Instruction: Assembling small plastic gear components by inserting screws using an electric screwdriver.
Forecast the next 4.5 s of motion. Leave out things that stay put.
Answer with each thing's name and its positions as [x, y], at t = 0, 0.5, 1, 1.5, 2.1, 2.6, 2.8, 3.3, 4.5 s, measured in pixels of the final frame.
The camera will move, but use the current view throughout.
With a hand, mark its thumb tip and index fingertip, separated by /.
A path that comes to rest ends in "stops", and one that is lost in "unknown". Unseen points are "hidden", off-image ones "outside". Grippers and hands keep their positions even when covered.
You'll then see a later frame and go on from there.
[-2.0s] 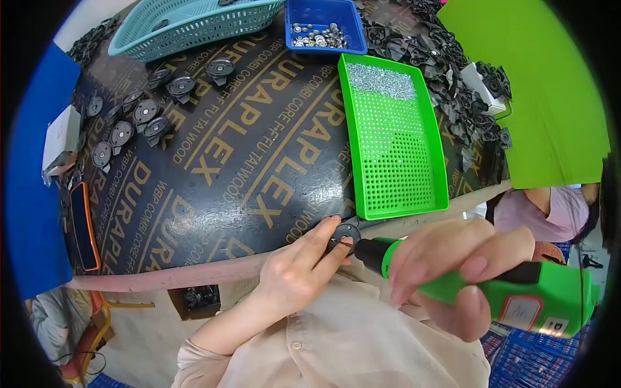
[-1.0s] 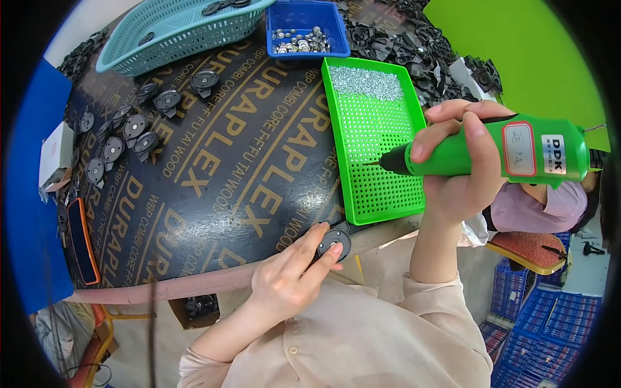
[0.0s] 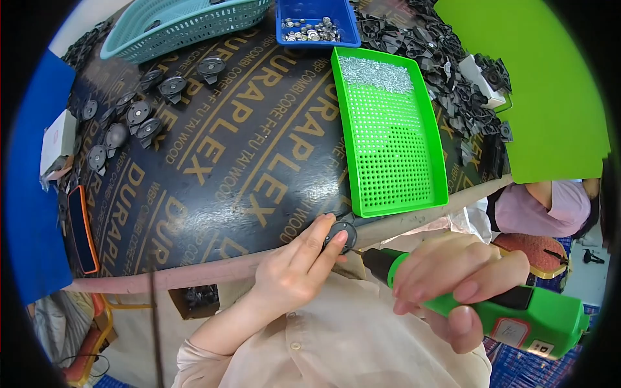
green electric screwdriver: [480, 299] [516, 273] [534, 259] [506, 136] [500, 133] [502, 273] [495, 275] [525, 266] [524, 221]
round black plastic gear component: [340, 236] [219, 305] hidden hidden hidden hidden hidden hidden hidden
round black plastic gear component: [211, 67] [211, 67] [266, 149] [335, 248] [336, 241] stops
left hand: [338, 250]/[337, 232] [231, 333]/[218, 307] [204, 80]/[212, 63] [308, 261]/[335, 252] [333, 260]/[341, 241] [335, 257]/[339, 240] [335, 257]/[337, 240] [338, 256]/[341, 242] [332, 258]/[339, 243]
right hand: [452, 323]/[475, 287] [536, 297]/[547, 257] [554, 259]/[564, 222] [489, 107]/[479, 87] [477, 104]/[467, 87] [492, 289]/[510, 243] [478, 278]/[494, 237] [527, 288]/[537, 245] [561, 206]/[552, 163]

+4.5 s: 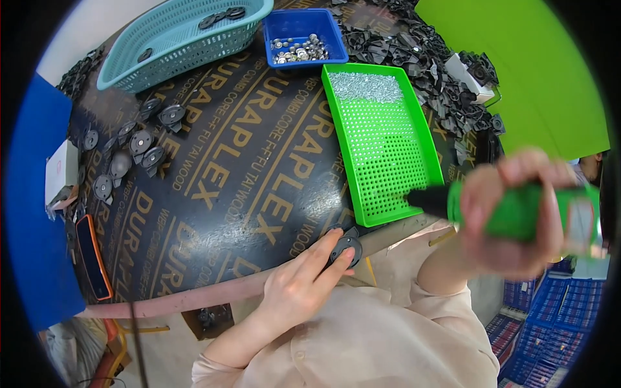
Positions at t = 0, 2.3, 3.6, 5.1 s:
green electric screwdriver: [514, 211] [506, 277] [519, 251] [509, 155]
round black plastic gear component: [172, 115] [172, 115] [172, 115] [343, 248]
left hand: [340, 267]/[345, 252] [340, 265]/[343, 250] [172, 178]/[167, 145] [330, 266]/[347, 249]
right hand: [550, 192]/[536, 153] [524, 302]/[532, 261] [538, 255]/[537, 217] [522, 132]/[509, 108]

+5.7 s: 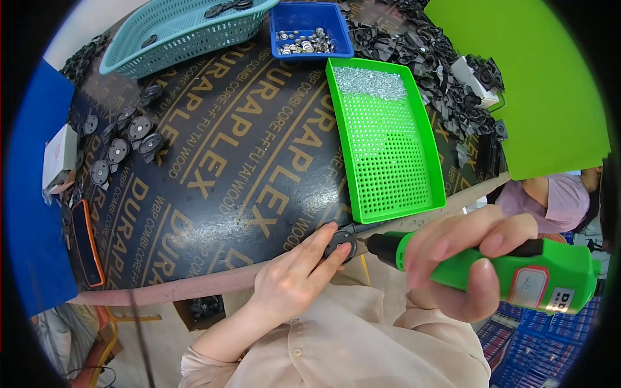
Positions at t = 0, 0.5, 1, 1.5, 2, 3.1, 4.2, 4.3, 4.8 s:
green electric screwdriver: [488, 267] [518, 216] [491, 132] [507, 154] [470, 276] [487, 131] [491, 288] [487, 286] [481, 304]
right hand: [480, 269]/[493, 239] [543, 215]/[548, 172] [475, 104]/[472, 90] [505, 128]/[501, 91] [451, 289]/[472, 248] [475, 104]/[460, 87] [485, 316]/[510, 275] [475, 307]/[498, 267] [476, 329]/[498, 293]

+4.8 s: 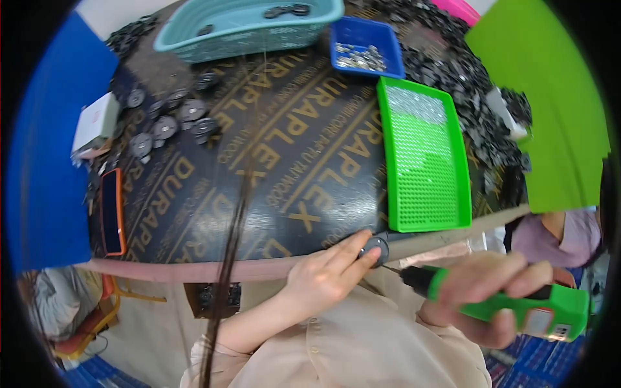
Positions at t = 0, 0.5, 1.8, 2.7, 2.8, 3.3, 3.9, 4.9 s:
green electric screwdriver: [500, 301] [533, 265] [528, 213] [519, 172] [515, 164] [511, 160] stops
round black plastic gear component: [204, 128] [204, 128] [312, 212] [359, 234] [360, 235] [362, 234] [365, 231] [360, 225]
left hand: [357, 264]/[367, 247] [198, 204]/[193, 172] [285, 230]/[312, 208] [346, 252]/[358, 232] [348, 253]/[359, 229] [351, 253]/[359, 217] [355, 251]/[361, 215] [355, 243]/[360, 208]
right hand: [494, 323]/[513, 292] [551, 269]/[558, 236] [546, 198]/[546, 175] [520, 144]/[515, 128] [514, 137]/[509, 124] [508, 132]/[502, 120] stops

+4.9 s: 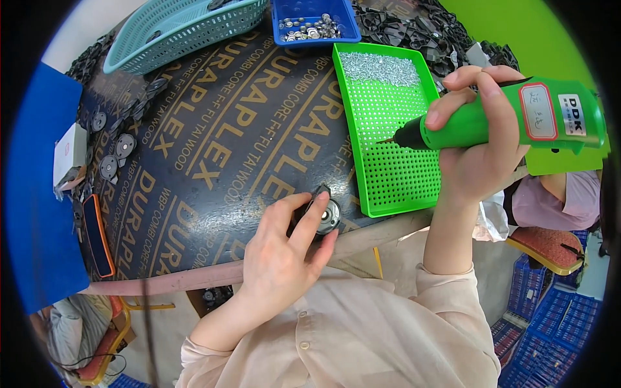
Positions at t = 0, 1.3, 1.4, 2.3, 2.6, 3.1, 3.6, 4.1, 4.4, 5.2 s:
green electric screwdriver: [498, 120] [502, 288] [499, 281] [519, 161] [499, 117] [513, 135] [478, 292] [529, 223] [500, 125] [495, 120]
round black plastic gear component: [323, 215] [348, 237] stops
left hand: [325, 234]/[322, 195] [342, 254]/[347, 241] [346, 256]/[349, 241] [348, 258]/[349, 243] [347, 258]/[349, 244] [347, 256]/[349, 244] [349, 253]/[346, 242] [350, 254]/[349, 244] [350, 251]/[347, 242] [349, 253]/[350, 234]
right hand: [490, 87]/[476, 68] [518, 317]/[543, 268] [513, 300]/[536, 256] [532, 136]/[520, 100] [481, 87]/[466, 65] [517, 111]/[502, 69] [452, 310]/[484, 264] [546, 216]/[547, 164] [480, 94]/[471, 69] [467, 83]/[458, 65]

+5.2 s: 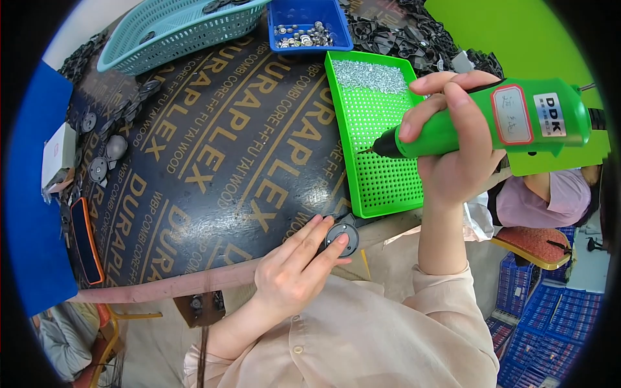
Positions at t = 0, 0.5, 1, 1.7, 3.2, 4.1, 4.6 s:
green electric screwdriver: [480, 123] [492, 278] [483, 279] [520, 250] [503, 151] [485, 263] [477, 113]
round black plastic gear component: [115, 147] [115, 147] [115, 147] [92, 158] [338, 242] stops
left hand: [342, 254]/[342, 235] [339, 255]/[340, 235] [336, 249]/[336, 234] [113, 185]/[111, 156] [327, 255]/[342, 242] [330, 259]/[338, 241] [325, 257]/[338, 243]
right hand: [456, 91]/[447, 75] [491, 297]/[510, 260] [465, 302]/[482, 264] [546, 255]/[550, 217] [509, 122]/[506, 94] [460, 277]/[478, 239] [455, 87]/[444, 66]

